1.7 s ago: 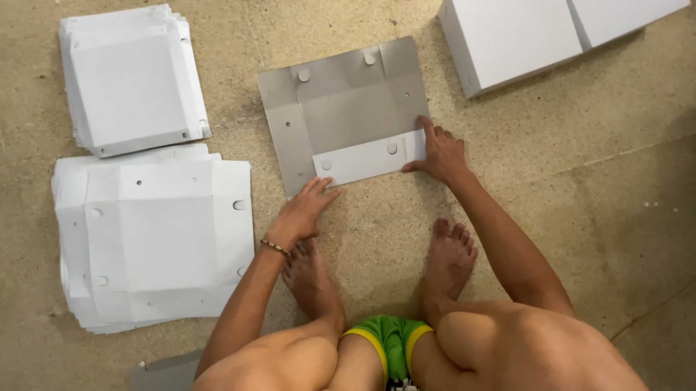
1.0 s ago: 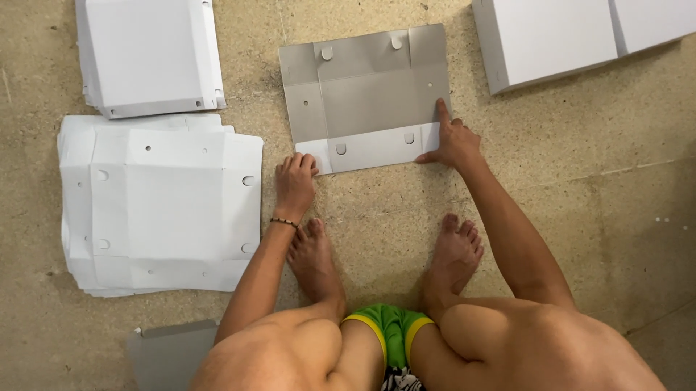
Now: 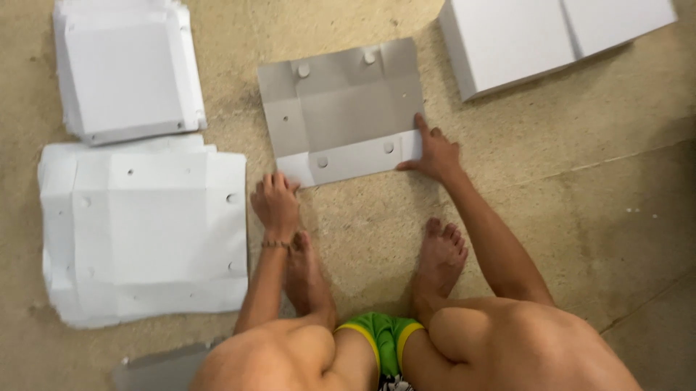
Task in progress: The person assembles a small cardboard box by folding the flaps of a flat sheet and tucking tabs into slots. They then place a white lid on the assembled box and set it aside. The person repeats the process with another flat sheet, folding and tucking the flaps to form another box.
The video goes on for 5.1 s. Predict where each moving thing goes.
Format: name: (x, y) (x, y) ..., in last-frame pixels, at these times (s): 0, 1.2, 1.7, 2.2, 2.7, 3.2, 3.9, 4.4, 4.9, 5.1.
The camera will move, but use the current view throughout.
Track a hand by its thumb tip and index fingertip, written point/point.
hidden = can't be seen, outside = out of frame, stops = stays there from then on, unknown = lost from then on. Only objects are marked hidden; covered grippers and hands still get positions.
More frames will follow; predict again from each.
grey and white cardboard box blank: (341, 111) (333, 129) (354, 138) (355, 140) (356, 136) (356, 136) (356, 138) stops
left hand: (297, 182)/(284, 184) (372, 197)/(355, 164) (322, 207)/(342, 183) (324, 192)/(325, 177) (334, 160)/(307, 145) (356, 172)/(329, 166) (350, 173)/(326, 170) (330, 171)/(309, 167) (328, 178)/(315, 172) (321, 180)/(325, 182)
right hand: (395, 166)/(418, 115) (364, 220)/(368, 201) (397, 213)/(395, 156) (386, 205)/(395, 175) (387, 162)/(407, 148) (386, 164)/(401, 151) (384, 173)/(412, 152) (396, 174)/(425, 159) (405, 216)/(421, 174) (410, 219)/(416, 186)

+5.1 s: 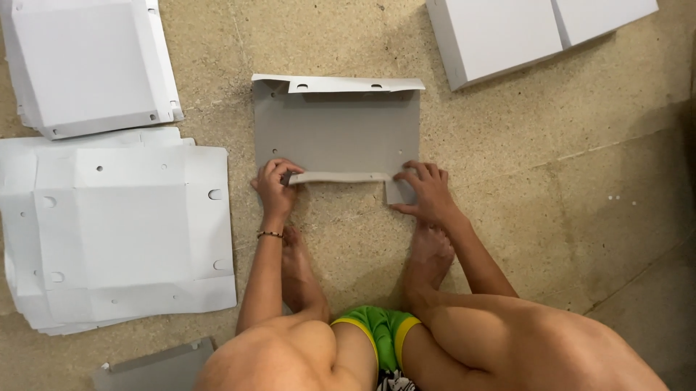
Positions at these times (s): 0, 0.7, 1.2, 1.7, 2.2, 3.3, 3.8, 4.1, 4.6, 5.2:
left hand: (297, 172)/(302, 174) (297, 171)/(303, 179) (301, 172)/(303, 179) (299, 173)/(303, 179) (298, 218)/(274, 171) (283, 168)/(272, 169) (295, 170)/(271, 170) (297, 173)/(270, 169) (273, 176)/(260, 170) (284, 170)/(272, 175)
right hand: (391, 210)/(396, 176) (404, 160)/(424, 143) (381, 170)/(401, 164) (403, 172)/(427, 165) (403, 171)/(425, 164) (403, 170)/(425, 162) (402, 172)/(425, 163) (401, 172)/(410, 155) (399, 172)/(419, 164) (388, 166)/(410, 159)

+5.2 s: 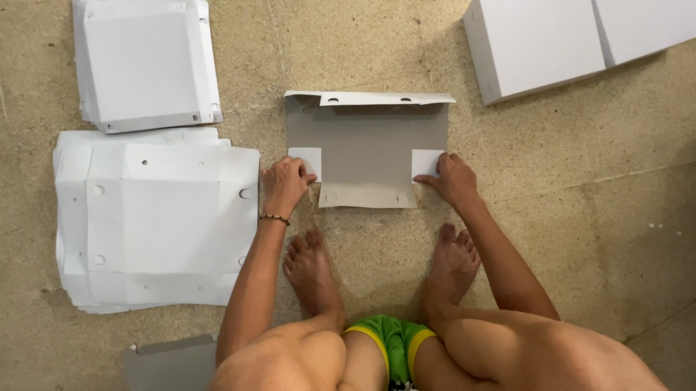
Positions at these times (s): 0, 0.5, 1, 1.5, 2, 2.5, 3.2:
left hand: (314, 176)/(303, 179) (305, 173)/(298, 177) (303, 176)/(294, 182) (302, 179)/(292, 184) (305, 180)/(298, 185) (305, 181)/(297, 183) (313, 205)/(311, 187)
right hand: (418, 178)/(441, 173) (422, 176)/(439, 172) (428, 181)/(447, 183) (428, 180)/(444, 182) (409, 185)/(423, 186) (428, 184)/(448, 176) (434, 171)/(453, 152)

